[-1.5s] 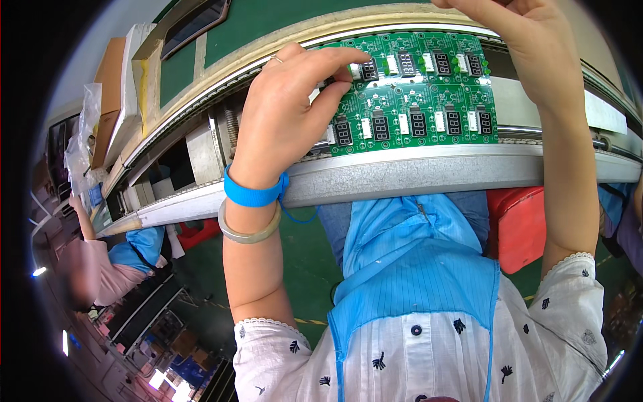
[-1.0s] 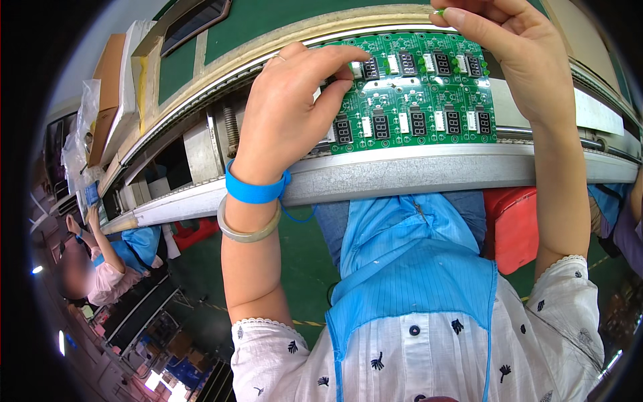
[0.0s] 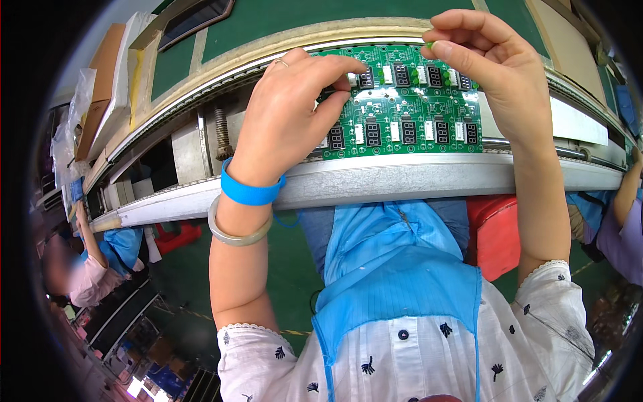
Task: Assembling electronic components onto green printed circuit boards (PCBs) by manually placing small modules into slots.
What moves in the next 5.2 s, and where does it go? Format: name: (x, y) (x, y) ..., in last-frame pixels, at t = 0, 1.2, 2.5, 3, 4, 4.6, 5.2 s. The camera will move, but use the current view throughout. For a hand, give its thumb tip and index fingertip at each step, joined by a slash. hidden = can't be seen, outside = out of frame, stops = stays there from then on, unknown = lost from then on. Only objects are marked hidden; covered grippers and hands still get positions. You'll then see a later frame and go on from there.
left hand: (337, 94)/(360, 67) (334, 79)/(333, 69) (341, 73)/(337, 68) (336, 74)/(335, 66) (331, 72)/(335, 56) outside outside
right hand: (440, 48)/(432, 23) (398, 88)/(377, 78) (401, 87)/(360, 63) (402, 84)/(357, 55) (401, 84)/(360, 45) outside outside

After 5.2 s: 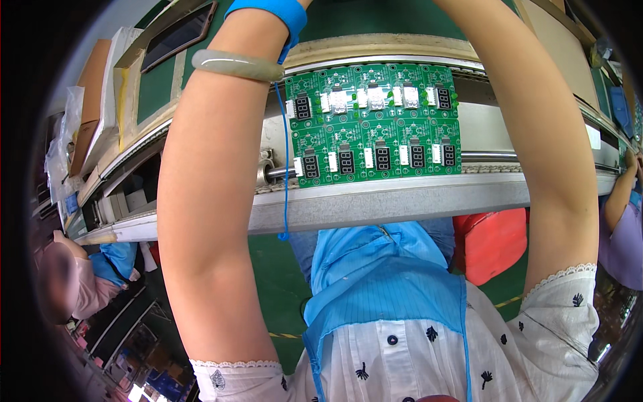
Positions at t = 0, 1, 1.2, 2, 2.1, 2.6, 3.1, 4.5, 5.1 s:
small green LED: hidden hidden hidden (449, 106) (448, 106) (433, 114) (424, 114) stops
small green LED: hidden hidden hidden hidden hidden hidden hidden (386, 79) (395, 107)
left hand: outside outside outside outside outside outside outside (375, 86)/(381, 70) (379, 110)/(379, 100)
right hand: outside outside (444, 14)/(440, 10) (453, 112)/(442, 95) (452, 112)/(441, 95) (444, 120)/(435, 105) (438, 112)/(426, 95) (436, 105)/(429, 79) (449, 80)/(451, 52)

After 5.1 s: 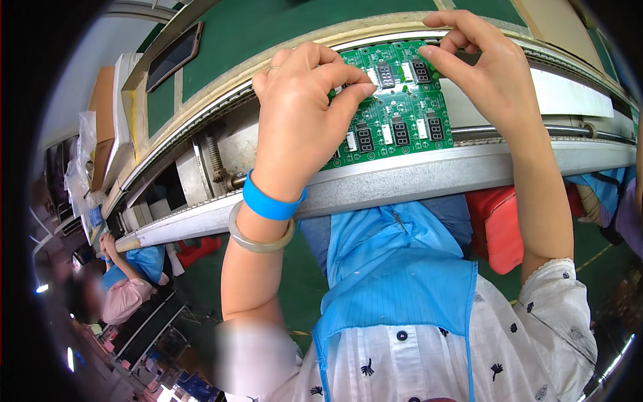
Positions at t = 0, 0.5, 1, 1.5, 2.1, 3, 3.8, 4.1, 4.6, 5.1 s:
left hand: (361, 91)/(360, 82) (358, 93)/(354, 85) (358, 93)/(354, 88) (363, 91)/(356, 90) (360, 93)/(353, 92) (358, 96)/(356, 90) (264, 44)/(272, 52) (269, 38)/(277, 46) stops
right hand: (430, 51)/(428, 23) (437, 55)/(438, 31) (436, 54)/(438, 36) (435, 52)/(437, 35) (435, 52)/(438, 37) (441, 49)/(443, 33) outside outside outside (449, 59)/(435, 41)

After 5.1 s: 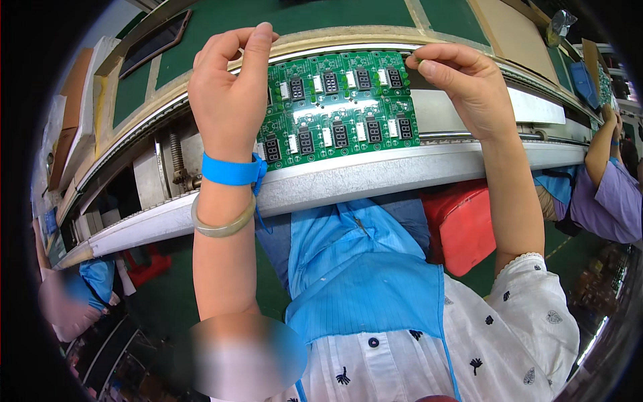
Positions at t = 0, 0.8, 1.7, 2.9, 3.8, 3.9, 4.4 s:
small green LED: (415, 64) (409, 84) (410, 87) (411, 96) hidden hidden hidden
small green LED: hidden hidden hidden hidden (293, 49) (298, 47) (313, 61)
small green LED: hidden hidden hidden hidden (289, 49) (292, 49) (267, 79)
left hand: (267, 33)/(269, 40) (270, 35)/(267, 37) (266, 35)/(266, 34) outside (279, 60)/(288, 48) (281, 63)/(289, 50) (256, 88)/(271, 70)
right hand: (424, 68)/(412, 52) (417, 90)/(412, 80) (415, 88)/(415, 77) outside (305, 55)/(299, 42) (309, 55)/(302, 40) (327, 65)/(316, 49)

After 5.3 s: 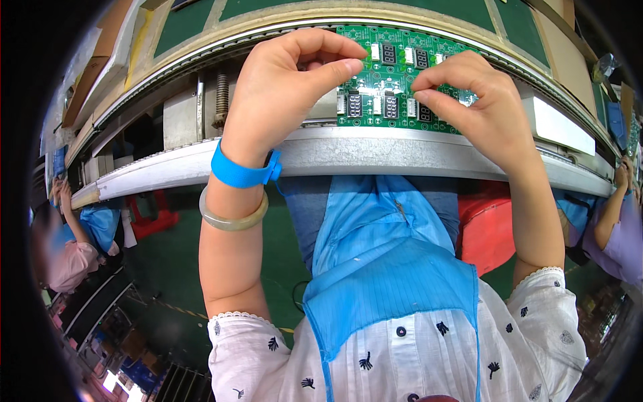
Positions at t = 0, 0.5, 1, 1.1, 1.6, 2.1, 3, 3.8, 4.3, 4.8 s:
small green LED: (366, 61) (366, 64) (367, 66) (369, 66) (370, 66) (372, 74) hidden hidden hidden hidden
left hand: (355, 68)/(359, 54) (353, 70)/(356, 60) (359, 68)/(359, 61) (358, 68)/(357, 65) (359, 72)/(359, 66) (358, 82)/(362, 71) (355, 93)/(360, 89) (357, 97)/(358, 99) (350, 45)/(349, 39) outside
right hand: (425, 98)/(419, 86) (421, 102)/(417, 94) (423, 104)/(423, 95) (424, 103)/(424, 95) (418, 103)/(421, 99) (443, 78)/(443, 68) (461, 63)/(460, 52) (470, 67)/(473, 62) (480, 30)/(478, 26) outside

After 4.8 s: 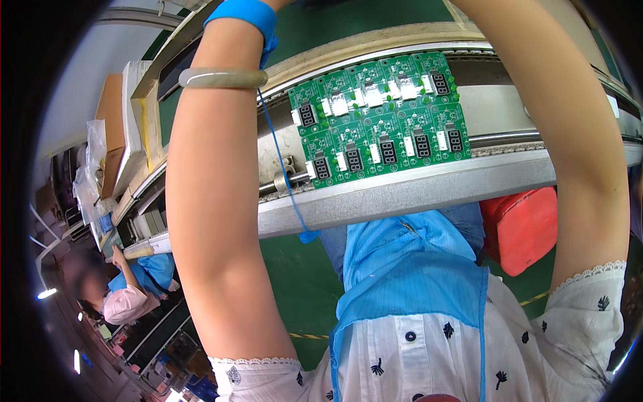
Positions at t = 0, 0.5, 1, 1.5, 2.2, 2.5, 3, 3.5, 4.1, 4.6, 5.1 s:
small green LED: hidden hidden (391, 35) (418, 90) (417, 89) (417, 89) (420, 91) (435, 122) (434, 132) (432, 134) hidden
small green LED: hidden hidden (367, 47) (381, 99) (379, 105) (383, 111) (382, 115) (385, 119) (389, 117) (382, 121) (396, 127)
left hand: outside outside (357, 49)/(361, 42) (371, 106)/(375, 87) (371, 119)/(373, 96) (377, 119)/(376, 102) (373, 122)/(376, 107) (373, 126)/(373, 116) (372, 121)/(372, 112) (372, 128)/(371, 120) (382, 132)/(382, 123)
right hand: outside outside (404, 39)/(387, 32) (431, 94)/(418, 83) (431, 94)/(417, 81) (430, 94)/(419, 81) (432, 95)/(422, 84) (448, 123)/(443, 114) (447, 133)/(444, 126) (449, 136)/(446, 129) (463, 87)/(458, 76)

